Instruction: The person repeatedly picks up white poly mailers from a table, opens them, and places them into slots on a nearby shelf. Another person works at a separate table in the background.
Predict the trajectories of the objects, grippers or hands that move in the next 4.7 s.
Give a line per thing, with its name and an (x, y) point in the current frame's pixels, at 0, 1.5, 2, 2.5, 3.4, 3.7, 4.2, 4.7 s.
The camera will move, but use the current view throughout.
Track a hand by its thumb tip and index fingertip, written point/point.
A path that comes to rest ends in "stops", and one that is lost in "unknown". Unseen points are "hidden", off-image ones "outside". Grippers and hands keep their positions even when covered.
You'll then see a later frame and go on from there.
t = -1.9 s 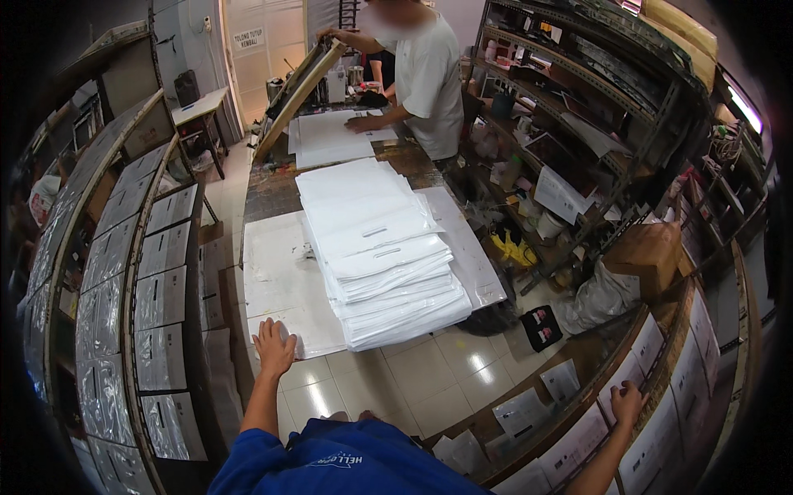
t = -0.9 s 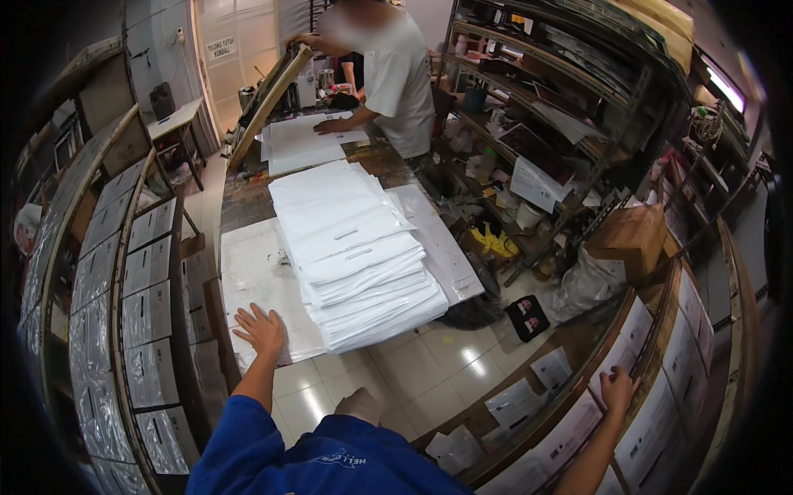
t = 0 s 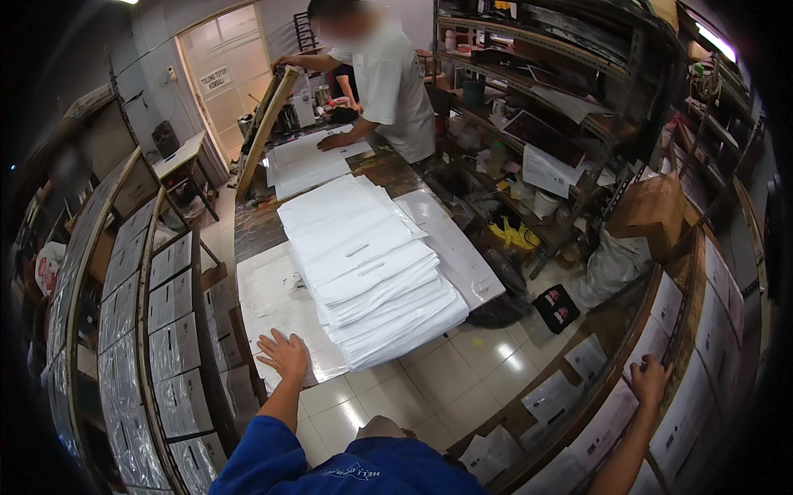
right hand: (637, 367)/(645, 361) (636, 366)/(646, 359) (638, 362)/(647, 358) (640, 364)/(647, 357) (639, 363)/(648, 357) (639, 363)/(648, 357) (640, 363)/(649, 357) (611, 367)/(617, 361)

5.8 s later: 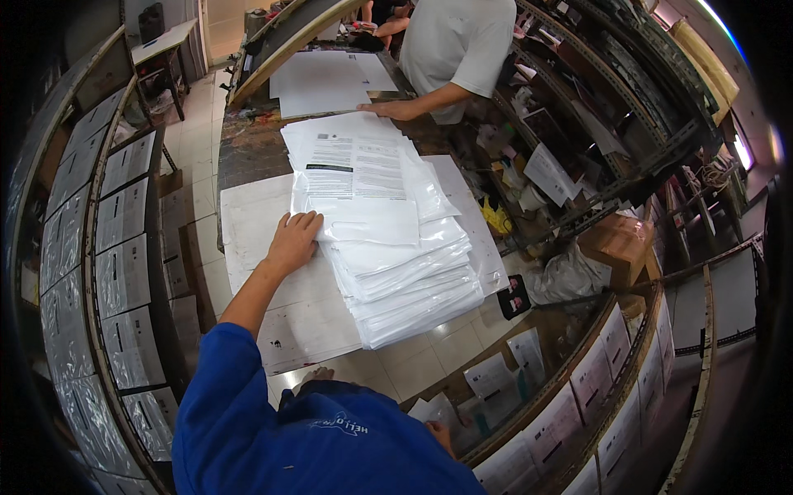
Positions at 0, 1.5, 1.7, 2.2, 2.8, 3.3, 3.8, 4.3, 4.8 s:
white printed poly mailer: (356, 186) (351, 283) (353, 285) (362, 292) (399, 315) (467, 384) (478, 420) (473, 473) outside
left hand: (310, 242)/(318, 221) (390, 384)/(386, 380) (388, 386)/(389, 381) (393, 403)/(398, 385) (280, 323)/(284, 316) (294, 302)/(298, 294) (289, 293)/(288, 284) (293, 294)/(285, 286) (289, 285)/(280, 276)
right hand: (426, 422)/(426, 423) (414, 353)/(421, 346) (414, 353)/(422, 352) (419, 355)/(426, 356) (476, 362)/(482, 359) (532, 423)/(537, 419) (507, 436)/(510, 434) outside outside

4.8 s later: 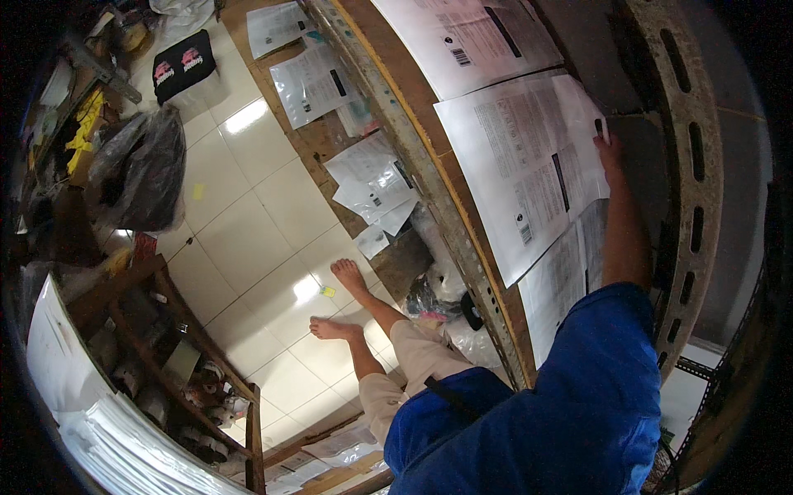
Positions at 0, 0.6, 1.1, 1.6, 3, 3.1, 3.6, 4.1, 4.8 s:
right hand: (594, 137)/(598, 134) (605, 136)/(616, 131) (590, 140)/(591, 132) (370, 348)/(352, 338) (435, 335)/(435, 322) (438, 338)/(436, 326) outside/(319, 480) outside outside

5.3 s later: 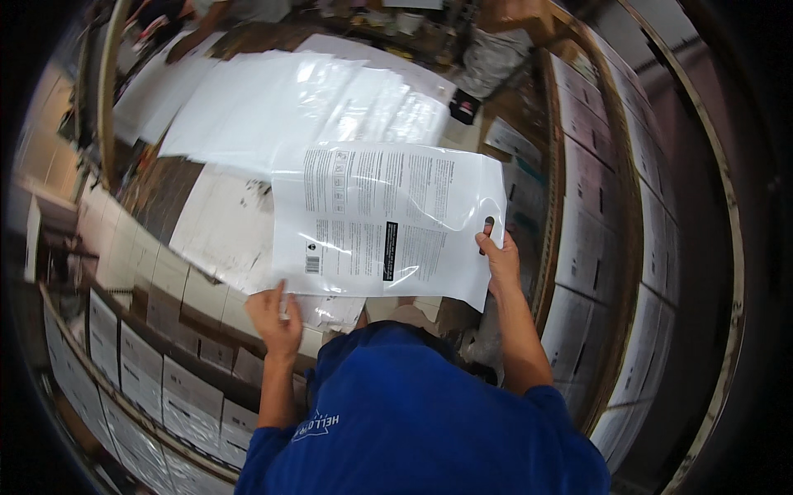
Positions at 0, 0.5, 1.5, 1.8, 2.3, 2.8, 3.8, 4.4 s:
white printed poly mailer: (387, 225) (495, 279) (551, 333) (559, 327) (564, 325) (564, 325) hidden hidden
left hand: (289, 297)/(282, 282) (274, 250)/(266, 238) (254, 243)/(243, 236) (238, 247)/(225, 237) (233, 248)/(217, 242) (252, 248)/(245, 236) (284, 265)/(283, 250) (248, 191)/(242, 161)
right hand: (478, 236)/(483, 230) (548, 317)/(551, 312) (597, 363)/(599, 366) (605, 353)/(605, 359) (614, 360)/(623, 365) (508, 312)/(514, 301) (403, 308)/(405, 306) (418, 343)/(420, 342)

